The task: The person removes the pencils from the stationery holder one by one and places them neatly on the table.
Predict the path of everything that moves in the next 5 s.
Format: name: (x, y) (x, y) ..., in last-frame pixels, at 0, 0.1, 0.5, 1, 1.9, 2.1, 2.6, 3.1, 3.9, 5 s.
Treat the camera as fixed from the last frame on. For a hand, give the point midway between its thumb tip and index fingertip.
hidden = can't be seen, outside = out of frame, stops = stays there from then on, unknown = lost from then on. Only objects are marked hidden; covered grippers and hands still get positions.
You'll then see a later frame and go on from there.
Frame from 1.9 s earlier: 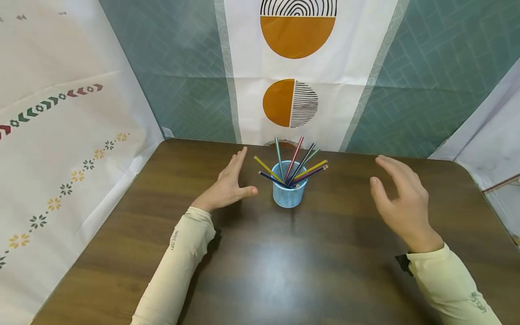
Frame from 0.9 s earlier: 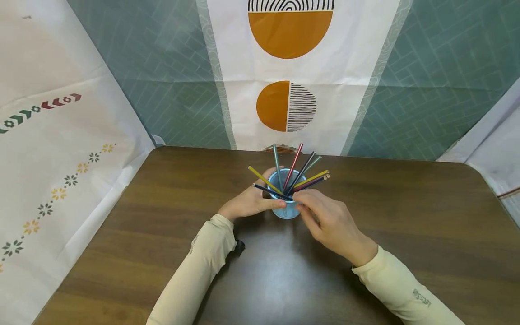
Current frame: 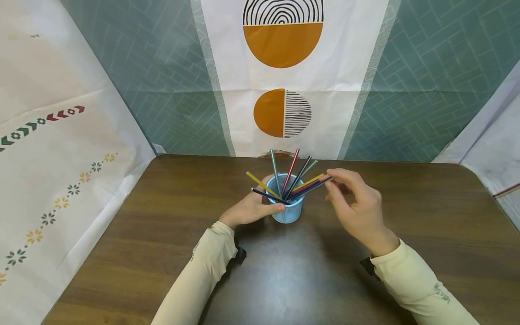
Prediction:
blue and silver striped pencil: (307, 190) (310, 188) (322, 184) (332, 180) (358, 184) (357, 188) (351, 192) (352, 190) (346, 211) (346, 234)
right hand: (326, 179) (330, 175) (349, 166) (364, 159) (384, 153) (379, 156) (362, 165) (357, 165) (343, 176) (342, 200)

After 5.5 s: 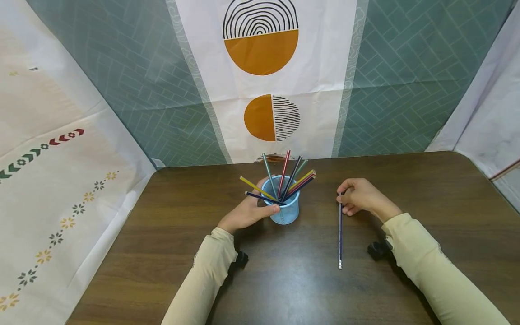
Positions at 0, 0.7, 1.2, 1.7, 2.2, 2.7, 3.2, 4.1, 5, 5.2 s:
dark blue pencil: (298, 189) (298, 189) (298, 189) (298, 189) (297, 187) (298, 188) (302, 182) (319, 173) (340, 166) (346, 170)
right hand: (336, 197) (336, 197) (330, 186) (314, 184) (308, 182) (310, 180) (320, 172) (346, 154) (368, 138) (369, 135)

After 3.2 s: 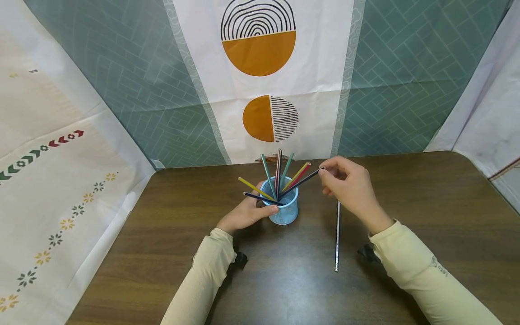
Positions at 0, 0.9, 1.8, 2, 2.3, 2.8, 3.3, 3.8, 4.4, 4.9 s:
dark blue pencil: (301, 182) (317, 173) (338, 166) (343, 170) (348, 175) (352, 185) (353, 194) (350, 209) (348, 223) (348, 230)
right hand: (318, 172) (344, 154) (365, 138) (366, 135) (360, 137) (355, 147) (351, 156) (348, 175) (345, 192) (343, 199)

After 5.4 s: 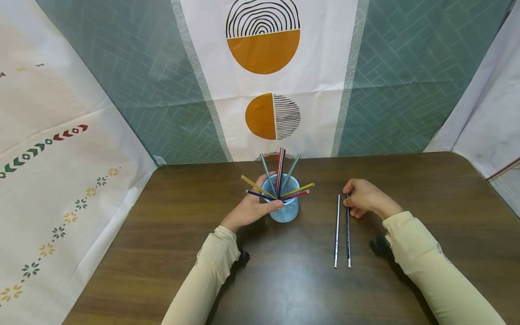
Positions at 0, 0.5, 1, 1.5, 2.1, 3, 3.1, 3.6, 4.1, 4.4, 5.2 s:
yellow pencil: (298, 190) (298, 190) (298, 190) (297, 191) (304, 185) (322, 170) (325, 169) (331, 166) (335, 164) (337, 163) (346, 168)
right hand: (342, 199) (342, 199) (319, 181) (307, 189) (320, 176) (350, 155) (351, 153) (359, 149) (364, 146) stops

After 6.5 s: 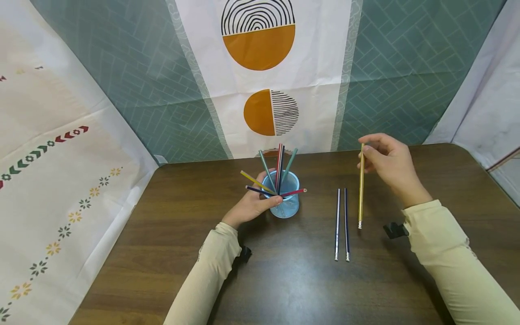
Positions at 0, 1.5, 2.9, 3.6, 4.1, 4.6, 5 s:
yellow pencil: (362, 185) (362, 218) (361, 224) stops
red pencil: (294, 192) (294, 192) (294, 192) (294, 192) (292, 193) (297, 189) (304, 181)
right hand: (359, 145) (352, 185) (354, 188) (317, 182) (297, 196) (305, 189) (320, 177)

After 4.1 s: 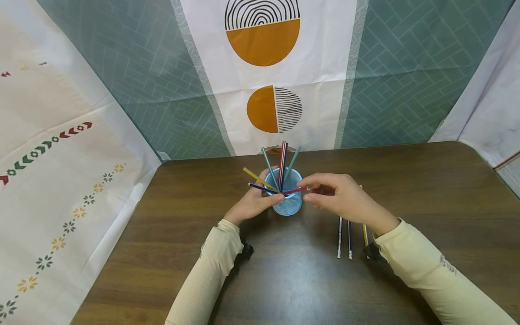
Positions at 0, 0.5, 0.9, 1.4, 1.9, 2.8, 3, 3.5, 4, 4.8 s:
red pencil: (296, 190) (300, 186) (307, 178) (316, 169) (320, 171) (335, 160) (354, 171) (365, 174) (370, 175) (376, 192)
right hand: (300, 194) (309, 186) (324, 174) (340, 163) (348, 156) (366, 141) (372, 134) (373, 134) (373, 136) (371, 152)

